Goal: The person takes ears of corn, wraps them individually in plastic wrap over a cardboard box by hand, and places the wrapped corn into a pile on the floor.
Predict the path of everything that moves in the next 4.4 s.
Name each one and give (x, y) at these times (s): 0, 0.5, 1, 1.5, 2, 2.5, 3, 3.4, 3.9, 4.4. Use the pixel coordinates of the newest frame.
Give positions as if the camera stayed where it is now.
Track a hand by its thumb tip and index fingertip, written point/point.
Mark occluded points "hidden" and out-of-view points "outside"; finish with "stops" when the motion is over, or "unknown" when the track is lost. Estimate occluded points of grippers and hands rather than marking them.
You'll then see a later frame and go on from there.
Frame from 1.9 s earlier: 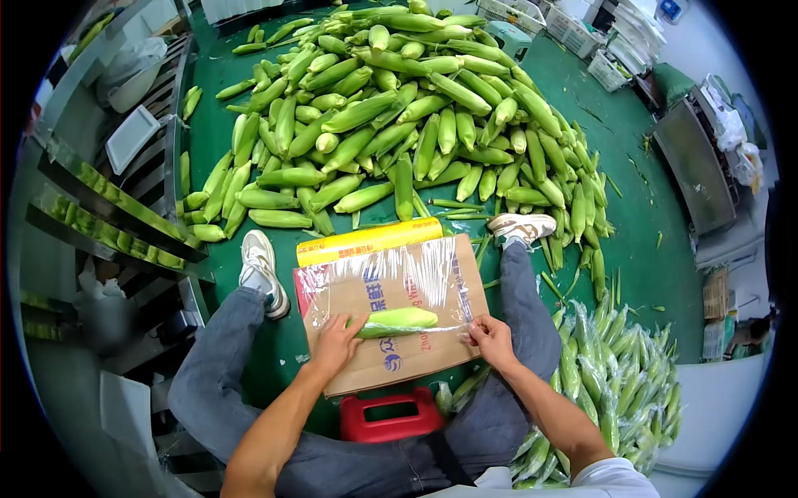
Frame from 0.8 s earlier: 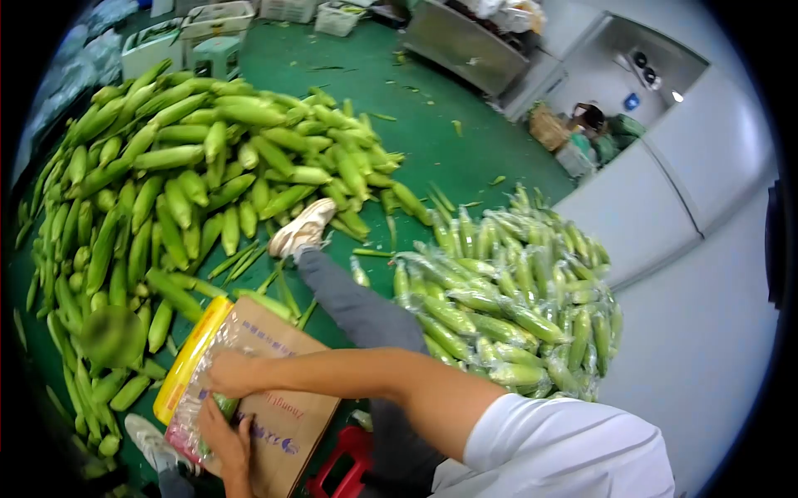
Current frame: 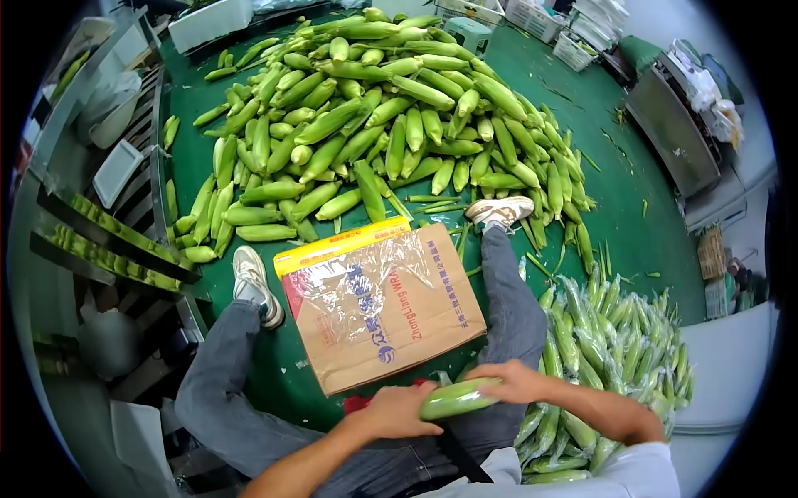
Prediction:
ear of corn: (459, 398) (562, 340) hidden hidden hidden hidden hidden hidden hidden hidden
ear of corn: (369, 192) (369, 192) (369, 192) (368, 185) (354, 320) (376, 303) (381, 308) (390, 348) (350, 287) (443, 425)
left hand: (433, 415)/(436, 389) (354, 328)/(352, 324) (339, 374)/(339, 371) (352, 373)/(352, 367) (342, 350)/(341, 352) (363, 329)/(353, 306) (353, 333)/(352, 305) (371, 372)/(365, 346) (368, 295)/(364, 271) (433, 442)/(452, 423)
right hand: (478, 394)/(470, 380) (564, 367)/(587, 355) (474, 320)/(477, 319) (361, 200)/(381, 191) (387, 315)/(368, 296) (403, 288)/(412, 266) (415, 265)/(412, 271) (415, 355)/(415, 330) (370, 266)/(374, 262) (397, 290)/(401, 285)

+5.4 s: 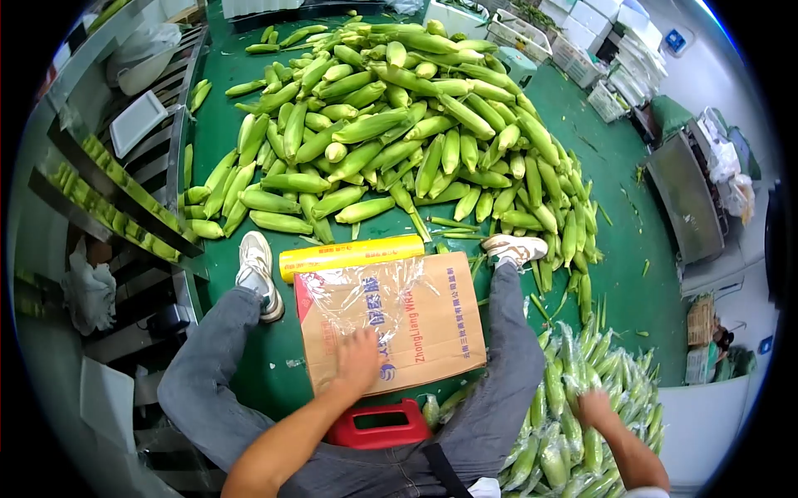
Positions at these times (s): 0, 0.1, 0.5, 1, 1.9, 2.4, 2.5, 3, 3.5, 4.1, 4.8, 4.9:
ear of corn: (429, 166) (429, 166) (429, 166) (430, 161) (388, 333) (398, 320) (392, 323) (391, 345) (395, 325) (416, 377) (552, 427) (567, 442)
left hand: (373, 345)/(372, 341) (362, 343)/(361, 340) (338, 371)/(339, 367) (345, 374)/(346, 372) (362, 317)/(359, 311) (358, 337)/(363, 316) (355, 340)/(356, 319) (362, 364)/(363, 338) (357, 298)/(340, 273) (398, 390)/(405, 371) (525, 456)/(517, 440) (515, 472)/(518, 462)
right hand: (570, 415)/(580, 403) (501, 334)/(517, 319) (488, 339)/(492, 339) (419, 177)/(434, 185) (406, 347)/(399, 318) (453, 348)/(457, 345) (471, 344)/(471, 348) (414, 351)/(417, 329) (429, 270)/(438, 259) (403, 306)/(407, 289) (575, 385)/(568, 389) (580, 404)/(577, 409)

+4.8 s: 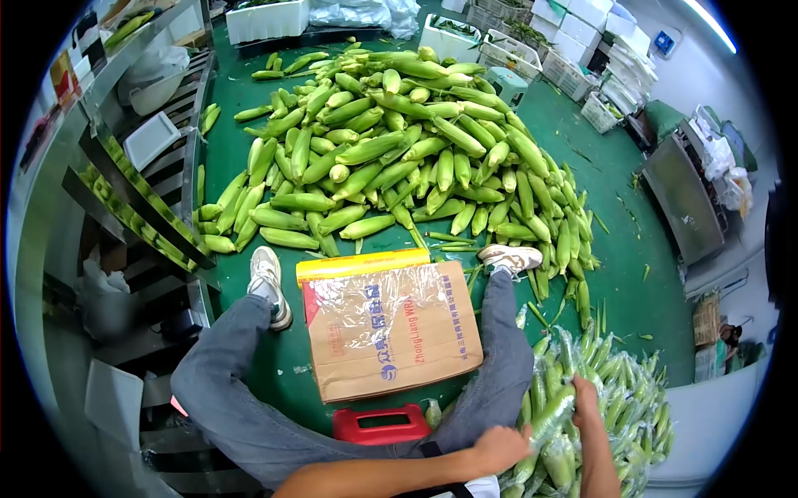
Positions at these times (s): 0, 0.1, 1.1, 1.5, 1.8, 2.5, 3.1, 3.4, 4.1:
ear of corn: (550, 420) (569, 439) hidden hidden hidden hidden hidden hidden hidden
ear of corn: (463, 218) (463, 218) (463, 218) (462, 216) (409, 290) (399, 325) (398, 327) (397, 351) (390, 320)
left hand: (523, 446)/(514, 432) (514, 464)/(517, 454) (346, 386)/(344, 382) (348, 387)/(345, 382) (347, 387)/(345, 384) (379, 345)/(368, 326) (367, 351)/(371, 325) (371, 370)/(370, 346) (383, 334)/(385, 314)
right hand: (571, 380)/(565, 385) (578, 400)/(576, 406) (475, 307)/(483, 311) (452, 222)/(467, 228) (440, 312)/(435, 282) (420, 330)/(420, 306) (428, 299)/(428, 303) (425, 356)/(429, 337) (395, 294)/(396, 285)

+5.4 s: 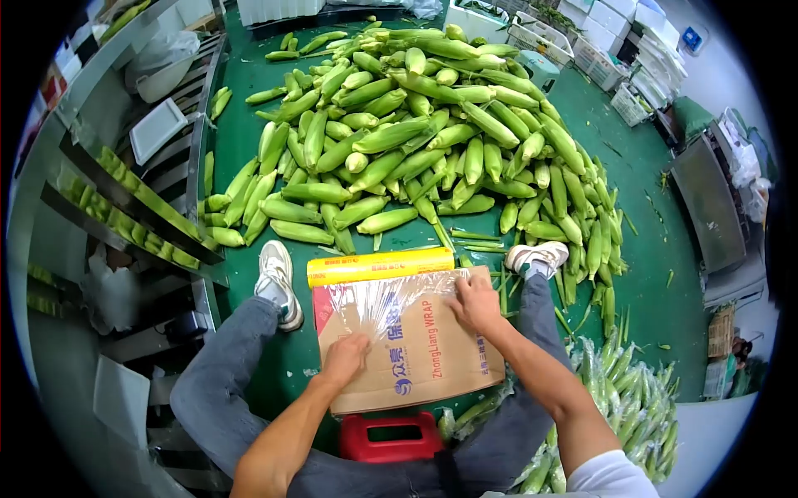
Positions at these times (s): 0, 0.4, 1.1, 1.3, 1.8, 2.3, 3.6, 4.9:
ear of corn: (390, 136) (390, 136) (390, 136) (390, 136) (383, 185) (397, 351) (417, 391) (509, 423)
left hand: (364, 350)/(363, 348) (356, 400)/(355, 397) (364, 393)/(364, 391) (365, 392)/(362, 393) (363, 395)/(363, 390) (369, 332)/(369, 336) (396, 405)/(397, 382) (487, 422)/(469, 420)
right hand: (452, 299)/(462, 286) (493, 353)/(494, 351) (412, 149)/(413, 163) (392, 139)/(397, 164) (380, 208)/(385, 205) (427, 363)/(420, 336) (439, 403)/(446, 377) (537, 402)/(529, 420)

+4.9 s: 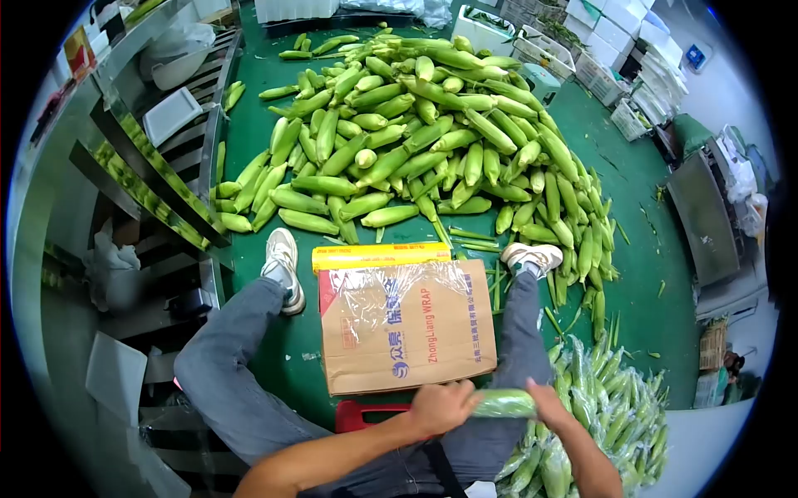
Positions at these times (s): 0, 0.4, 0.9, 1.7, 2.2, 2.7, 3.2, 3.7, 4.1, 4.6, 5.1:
ear of corn: (385, 166) (385, 166) (385, 166) (389, 216) (398, 330) (418, 321) (406, 325) (408, 333) (390, 308) (407, 400) hidden
left hand: (481, 397)/(464, 396) (367, 333)/(361, 328) (345, 372)/(346, 370) (356, 367)/(355, 369) (380, 310)/(373, 306) (383, 338)/(386, 316) (379, 340)/(378, 317) (373, 300)/(363, 284) (408, 311)/(408, 289) (425, 393)/(426, 388) (388, 337)/(384, 330)
right hand: (527, 385)/(520, 403) (537, 361)/(557, 358) (486, 351)/(487, 348) (393, 214)/(388, 231) (426, 342)/(422, 314) (474, 338)/(474, 334) (438, 309)/(441, 304) (438, 301)/(446, 295) (413, 281)/(415, 275) (438, 405)/(428, 377) (587, 497)/(592, 495)

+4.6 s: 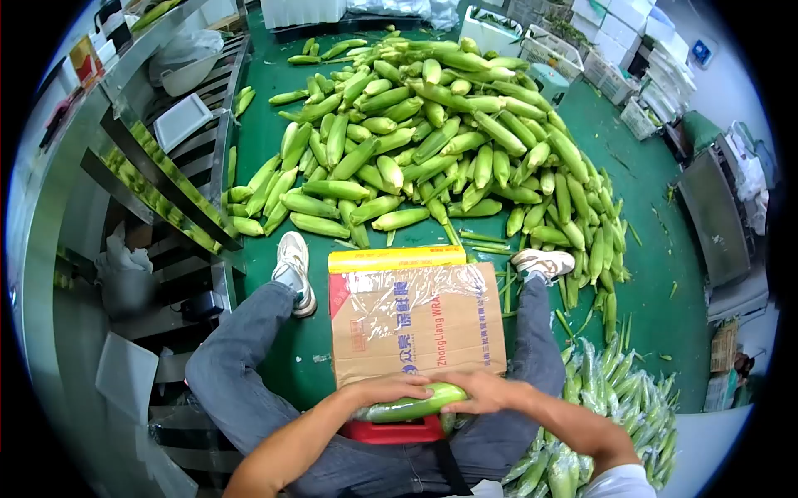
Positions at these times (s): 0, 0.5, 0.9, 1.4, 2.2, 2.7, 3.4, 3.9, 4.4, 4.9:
ear of corn: (390, 172) (390, 172) (390, 172) (390, 172) (389, 170) (413, 341) (428, 331) (412, 332) (423, 328) (450, 395)
left hand: (431, 396)/(434, 391) (397, 340)/(393, 333) (369, 348)/(367, 344) (382, 324)/(380, 320) (369, 372)/(370, 369) (376, 354)/(377, 354) (390, 344)/(396, 324) (389, 340)/(384, 319) (408, 318)/(397, 303) (431, 411)/(429, 395)
right hand: (444, 408)/(435, 379) outside (464, 294)/(468, 286) (476, 303)/(478, 299) (384, 170)/(392, 178) (451, 348)/(439, 322) (474, 352)/(480, 355) (447, 327)/(455, 317) (449, 305)/(457, 304) (426, 302)/(431, 295)

